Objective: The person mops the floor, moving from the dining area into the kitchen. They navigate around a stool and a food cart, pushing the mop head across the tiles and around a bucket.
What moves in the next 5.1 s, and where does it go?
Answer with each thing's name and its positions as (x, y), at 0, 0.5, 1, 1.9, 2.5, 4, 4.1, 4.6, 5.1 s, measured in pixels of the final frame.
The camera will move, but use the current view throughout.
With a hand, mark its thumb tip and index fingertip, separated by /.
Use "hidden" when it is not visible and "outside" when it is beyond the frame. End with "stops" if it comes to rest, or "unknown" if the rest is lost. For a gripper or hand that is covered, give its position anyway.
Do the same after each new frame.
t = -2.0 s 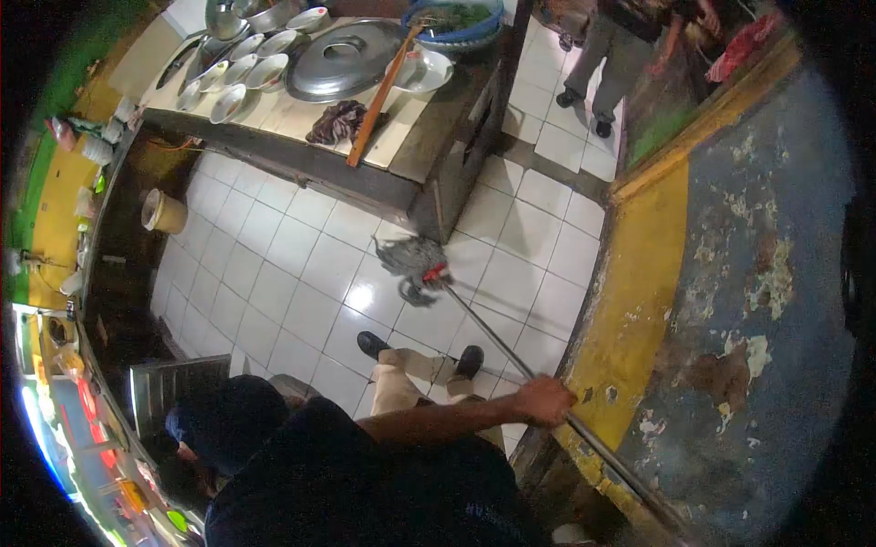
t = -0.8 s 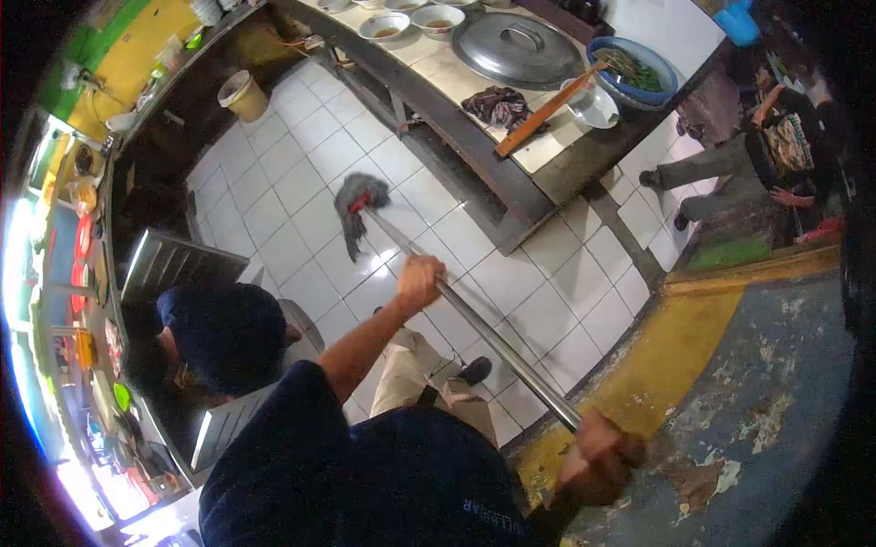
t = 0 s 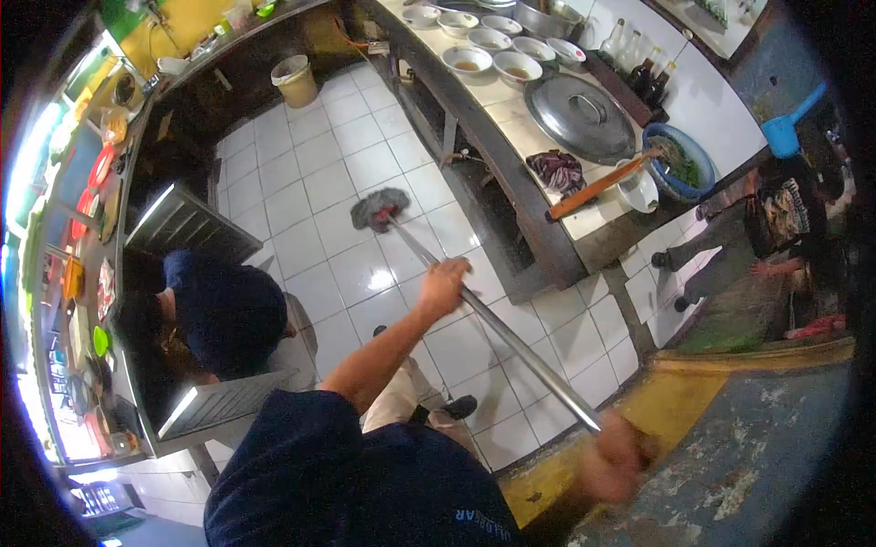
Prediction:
string mop with metal handle: (465, 294) (457, 306) (326, 119) (437, 199) (409, 153) (374, 141) (356, 115) (339, 42) (365, 77)
left hand: (476, 295)/(468, 279) (515, 360)/(506, 352) (392, 230)/(371, 203) (492, 243)/(491, 240) (453, 230)/(450, 194) (289, 304)/(294, 313) (284, 281)/(289, 290) (310, 111)/(309, 110) (382, 131)/(386, 128)
right hand: (627, 455)/(613, 457) (699, 499)/(681, 501) (385, 162)/(389, 175) (699, 407)/(651, 424) (587, 286)/(561, 315) (592, 106)/(544, 151) (495, 92)/(473, 112) (358, 72)/(358, 75) (365, 14)/(390, 15)

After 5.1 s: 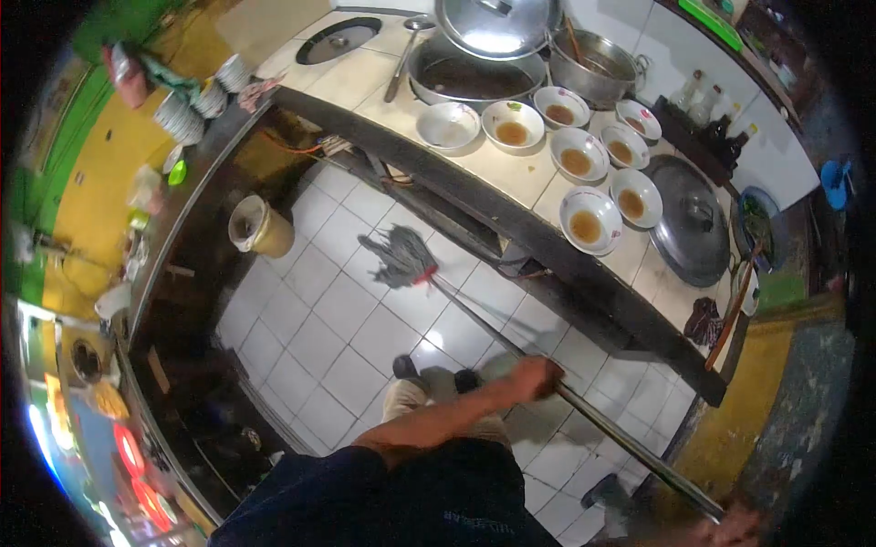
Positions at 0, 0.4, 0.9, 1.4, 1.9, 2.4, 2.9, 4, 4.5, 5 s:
string mop with metal handle: (513, 349) (425, 256) (372, 251) (378, 284) (305, 200) (271, 244) (282, 249) (247, 227) (246, 168) (266, 149)
left hand: (553, 388)/(551, 379) (464, 305)/(463, 300) (400, 313)/(403, 307) (407, 366)/(414, 368) (337, 211)/(333, 212) (332, 287)/(331, 286) (319, 257)/(314, 259) (279, 227)/(276, 229) (283, 169)/(283, 174) (303, 166)/(301, 166)
right hand: (747, 537)/(753, 516) (666, 494)/(646, 482) outside unknown

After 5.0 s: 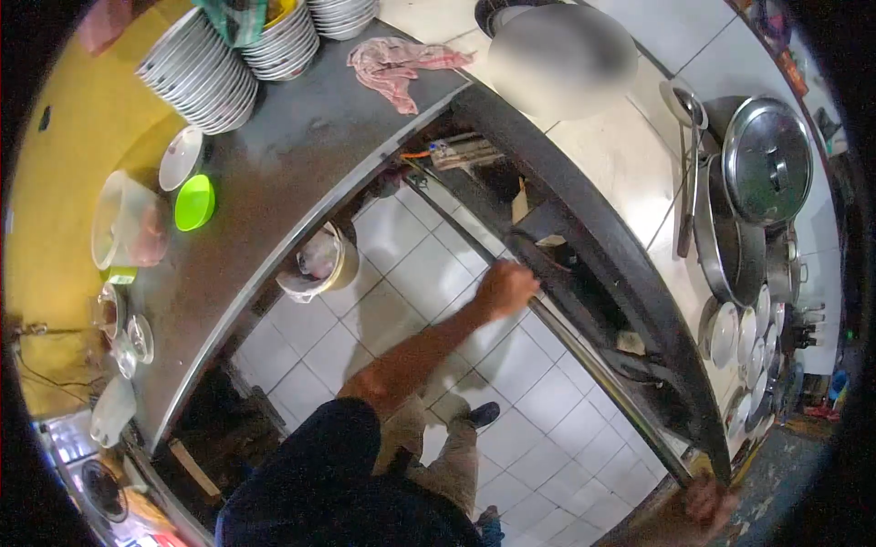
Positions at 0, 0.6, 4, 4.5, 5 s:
string mop with metal handle: (534, 304) (554, 308) hidden outside outside
right hand: (738, 508)/(741, 489) (720, 514)/(712, 513) unknown

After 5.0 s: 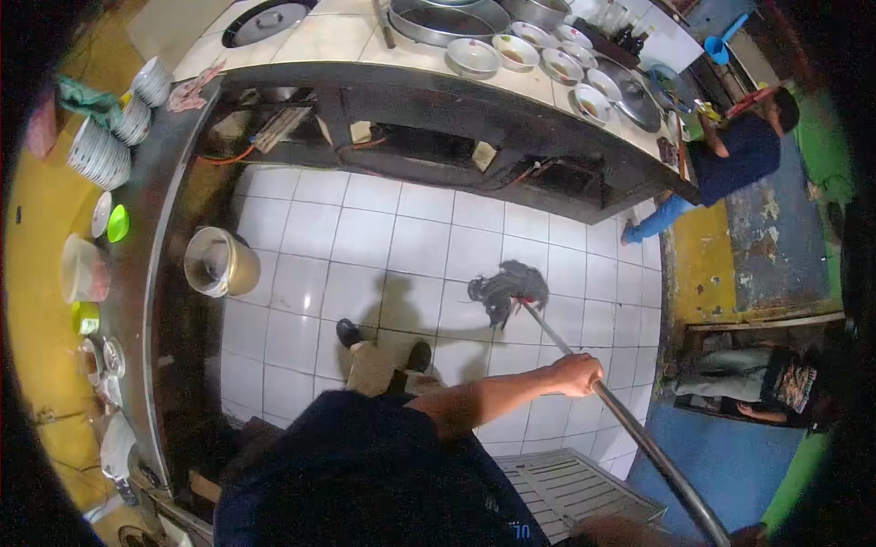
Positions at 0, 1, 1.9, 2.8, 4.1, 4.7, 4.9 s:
string mop with metal handle: (568, 353) (300, 296) (221, 279) (209, 315) (301, 402) (340, 383) (311, 369)
left hand: (608, 391)/(585, 384) (338, 272)/(327, 281) (258, 272)/(256, 275) (243, 311)/(240, 314) (343, 340)/(342, 348) (373, 335)/(376, 328) (345, 325)/(346, 314)

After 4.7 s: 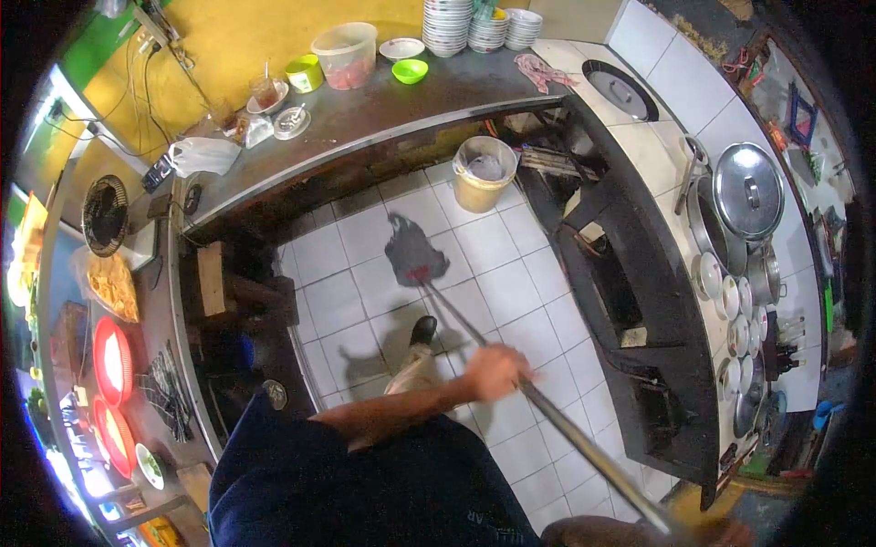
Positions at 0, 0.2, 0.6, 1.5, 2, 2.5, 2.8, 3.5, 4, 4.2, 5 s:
string mop with metal handle: (517, 379) (510, 349) (504, 346) (468, 338) (465, 302) (511, 335) (482, 257) (442, 236) (322, 252) (323, 299) (339, 439)
left hand: (524, 370)/(527, 368) (516, 344)/(522, 338) (510, 334)/(505, 334) (496, 305)/(485, 322) (476, 281)/(463, 287) (519, 333)/(514, 331) (480, 265)/(480, 248) (464, 243)/(453, 246) (347, 247)/(343, 254) (356, 287)/(352, 294) (381, 391)/(373, 399)
right hand: (706, 544)/(710, 524) (664, 516)/(668, 493) (687, 540)/(698, 514) outside (535, 439)/(550, 443) (655, 510)/(645, 508) (550, 365)/(553, 380) (568, 343)/(579, 359) (416, 295)/(434, 309) (458, 389)/(473, 397) outside

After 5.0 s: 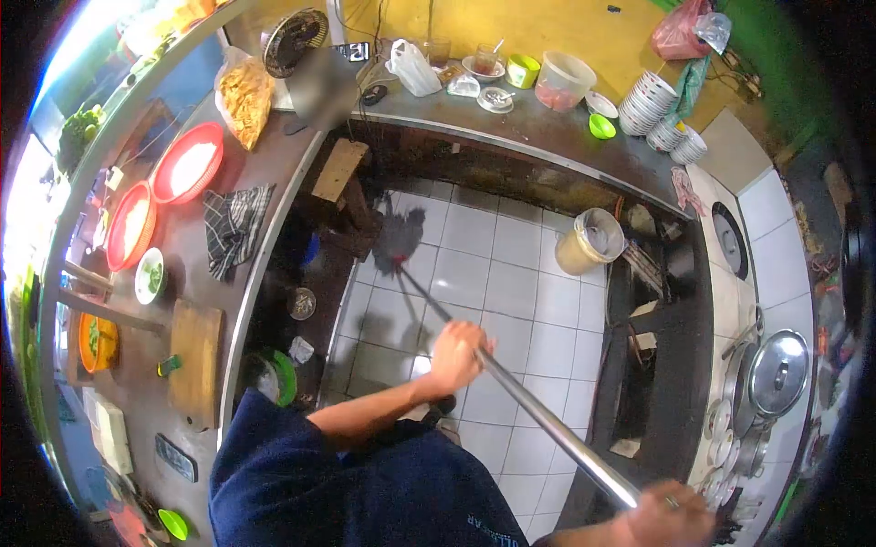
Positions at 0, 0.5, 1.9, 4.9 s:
string mop with metal handle: (482, 354) (384, 338) (344, 514) (350, 496)
left hand: (491, 345)/(478, 348) (430, 346)/(424, 311) (418, 470)/(398, 471) (438, 458)/(423, 458)
right hand: (678, 542)/(658, 546) (435, 429)/(439, 437) unknown

